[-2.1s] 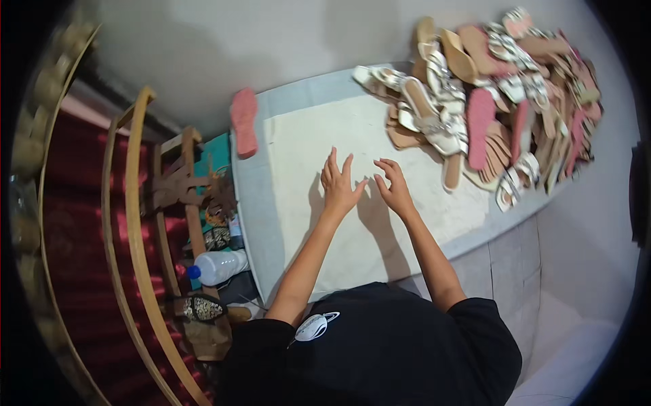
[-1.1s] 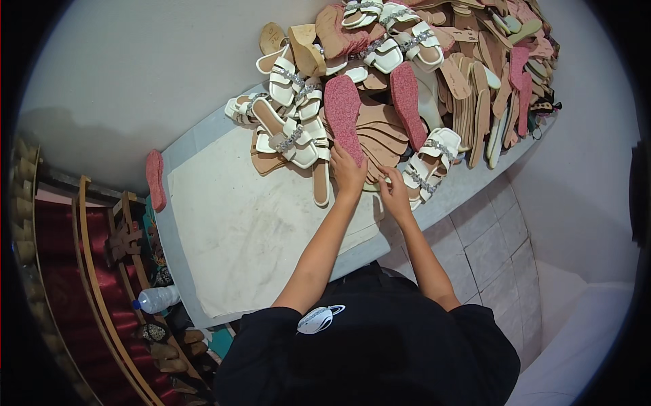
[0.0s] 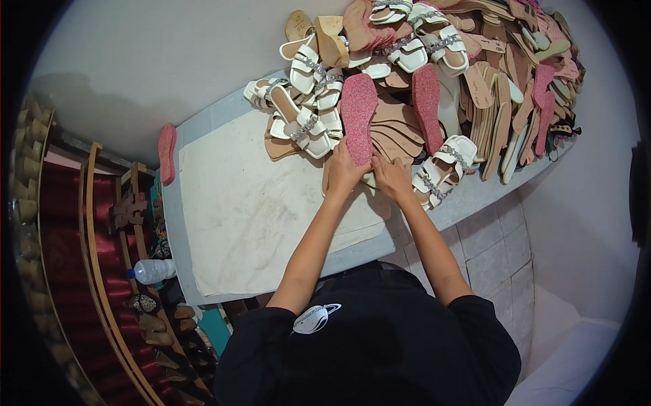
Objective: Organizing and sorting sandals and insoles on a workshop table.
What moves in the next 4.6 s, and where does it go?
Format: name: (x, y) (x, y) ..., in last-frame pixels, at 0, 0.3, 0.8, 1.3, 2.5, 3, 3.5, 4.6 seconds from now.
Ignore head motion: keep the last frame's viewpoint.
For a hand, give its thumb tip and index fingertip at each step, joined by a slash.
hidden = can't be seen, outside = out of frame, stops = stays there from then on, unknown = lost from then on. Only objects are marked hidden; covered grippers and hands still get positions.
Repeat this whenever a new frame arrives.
pink speckled sole: (358, 117) (355, 114) (334, 146) (308, 173) (198, 198) (166, 174) (165, 153) (166, 151)
left hand: (371, 161)/(345, 136) (369, 166)/(342, 139) (345, 188)/(325, 161) (286, 208)/(296, 195) (203, 232)/(206, 222) (172, 204)/(175, 196) (170, 180)/(166, 173) (173, 180)/(170, 171)
right hand: (372, 162)/(377, 153) (370, 160)/(377, 153) (344, 184)/(343, 163) (307, 238)/(289, 220) (207, 189)/(205, 168) (184, 201)/(182, 184) (178, 175)/(177, 161) (179, 174)/(180, 162)

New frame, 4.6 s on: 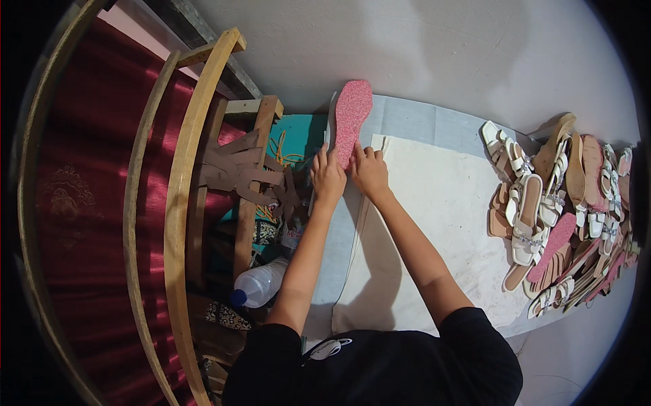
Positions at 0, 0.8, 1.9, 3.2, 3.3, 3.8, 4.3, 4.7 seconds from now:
pink speckled sole: (552, 247) (552, 247) (554, 247) (549, 259) (550, 260) (552, 275) (533, 287) (524, 307)
left hand: (337, 163)/(336, 148) (441, 261)/(443, 237) (535, 273)/(538, 250) (526, 284)/(526, 263) (527, 286)/(528, 264) (524, 302)/(533, 275) (512, 295)/(513, 293) (502, 311)/(502, 307)
right hand: (352, 161)/(357, 145) (451, 259)/(460, 244) (526, 300)/(538, 289) (528, 285)/(530, 274) (528, 284)/(529, 273) (533, 287)/(534, 275) (505, 328)/(512, 315) (541, 291)/(554, 273)

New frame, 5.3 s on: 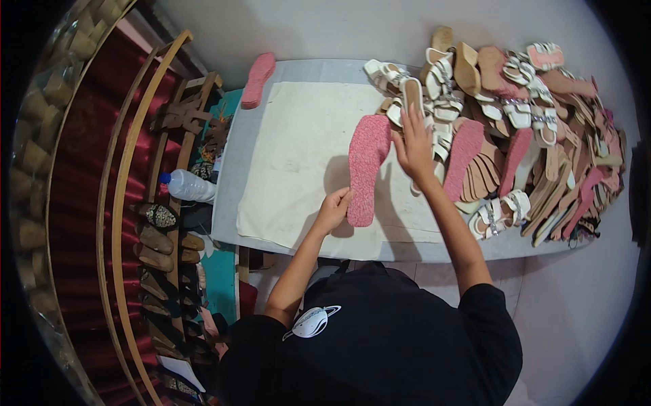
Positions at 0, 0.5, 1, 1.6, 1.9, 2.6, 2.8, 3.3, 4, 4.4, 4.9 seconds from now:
pink speckled sole: (366, 168) (288, 121) (263, 75) stops
left hand: (354, 194)/(360, 191) (279, 145)/(278, 137) (268, 113)/(251, 89) (265, 111)/(249, 92) (264, 109)/(249, 91) (263, 112)/(252, 95) (263, 114)/(254, 97) (281, 118)/(272, 100) (425, 195)/(426, 184) (456, 197)/(444, 174) (454, 205)/(437, 179)
right hand: (394, 137)/(404, 111) (294, 155)/(299, 139) (267, 95)/(273, 87) (262, 96)/(269, 89) (263, 98)/(270, 91) (261, 98)/(268, 89) (263, 95)/(268, 89) (294, 111)/(294, 98) (435, 198)/(441, 187) (460, 208)/(466, 199) (465, 205)/(469, 195)

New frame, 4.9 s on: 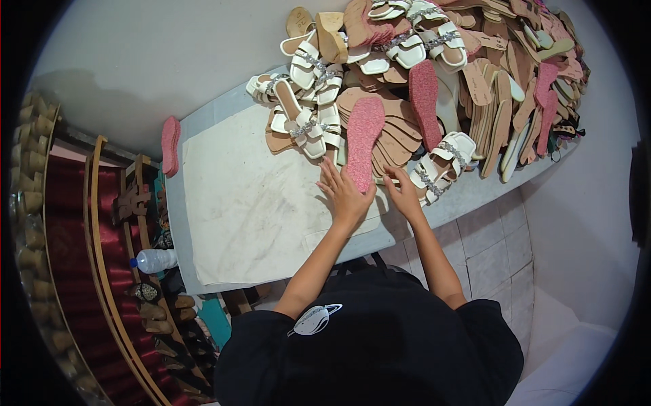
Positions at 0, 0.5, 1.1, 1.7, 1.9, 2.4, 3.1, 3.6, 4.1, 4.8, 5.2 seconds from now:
pink speckled sole: (363, 142) (355, 162) (339, 172) (340, 192) (318, 183) (233, 172) (163, 158) (161, 144) (166, 142) stops
left hand: (372, 184)/(343, 166) (340, 192)/(348, 184) (328, 198)/(336, 191) (328, 218)/(335, 212) (312, 216)/(317, 209) (241, 203)/(245, 194) (182, 192)/(168, 182) (176, 173)/(166, 166) (178, 172)/(169, 163) (179, 172)/(170, 164) (170, 150)/(167, 143)
right hand: (385, 179)/(387, 166) (362, 188)/(363, 169) (367, 178)/(361, 154) (362, 148)/(350, 130) (349, 127)/(351, 104) (261, 209)/(259, 193) (181, 179)/(183, 168) (175, 163)/(177, 152) (179, 162)/(181, 152) (181, 163)/(184, 153) (179, 165)/(176, 155)

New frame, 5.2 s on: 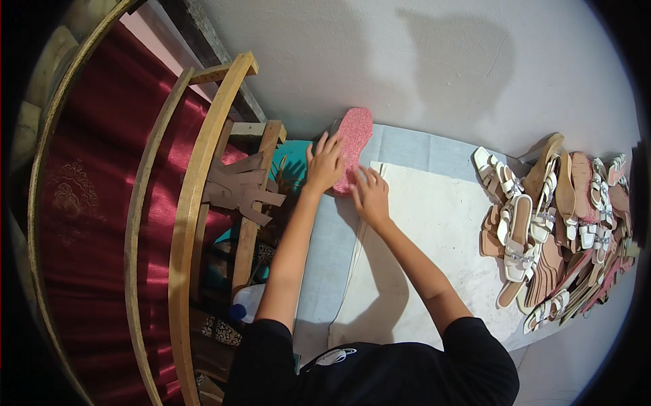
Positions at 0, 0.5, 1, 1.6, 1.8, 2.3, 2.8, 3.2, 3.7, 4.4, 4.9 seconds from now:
pink speckled sole: (575, 271) (575, 271) (575, 271) (575, 271) (574, 272) (571, 261) (567, 270) (550, 280) (546, 277) (555, 296) (529, 305)
left hand: (345, 156)/(343, 141) (355, 149)/(355, 133) (451, 269)/(457, 254) (532, 303)/(543, 289) (543, 298)/(554, 283) (546, 286)/(556, 269) (547, 284)/(555, 268) (522, 292)/(533, 275) (514, 298)/(531, 284) (532, 304)/(536, 295) (510, 309)/(510, 304)
right hand: (353, 188)/(356, 171) (355, 204)/(356, 184) (465, 277)/(473, 263) (535, 309)/(545, 301) (547, 298)/(557, 291) (550, 278)/(566, 271) (546, 285)/(560, 278) (524, 296)/(543, 287) (521, 300)/(532, 286) (530, 318)/(548, 302) (511, 332)/(520, 314)

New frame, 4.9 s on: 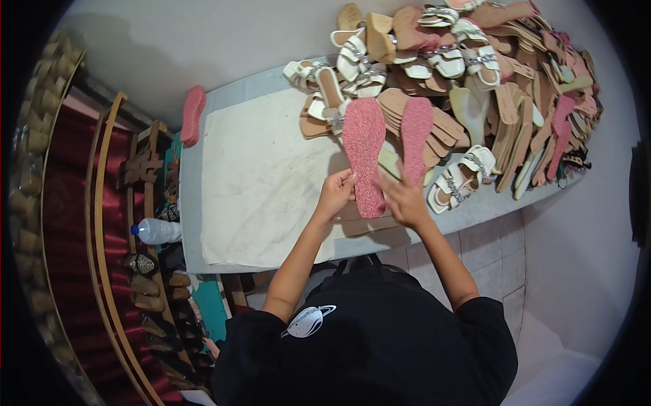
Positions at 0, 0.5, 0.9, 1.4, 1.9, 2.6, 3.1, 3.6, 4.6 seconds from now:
pink speckled sole: (365, 156) (277, 173) (220, 175) (183, 148) (178, 112) (185, 112) (184, 113) stops
left hand: (353, 174)/(360, 172) (282, 192)/(290, 188) (230, 191)/(236, 185) (196, 164)/(200, 159) (197, 146)/(185, 136) stops
right hand: (380, 203)/(376, 177) (298, 196)/(278, 187) (241, 123)/(241, 106) (203, 174)/(206, 157) (196, 131)/(201, 118) (201, 132)/(206, 119) (199, 134)/(207, 120) (198, 131)/(203, 121) (300, 198)/(304, 182)

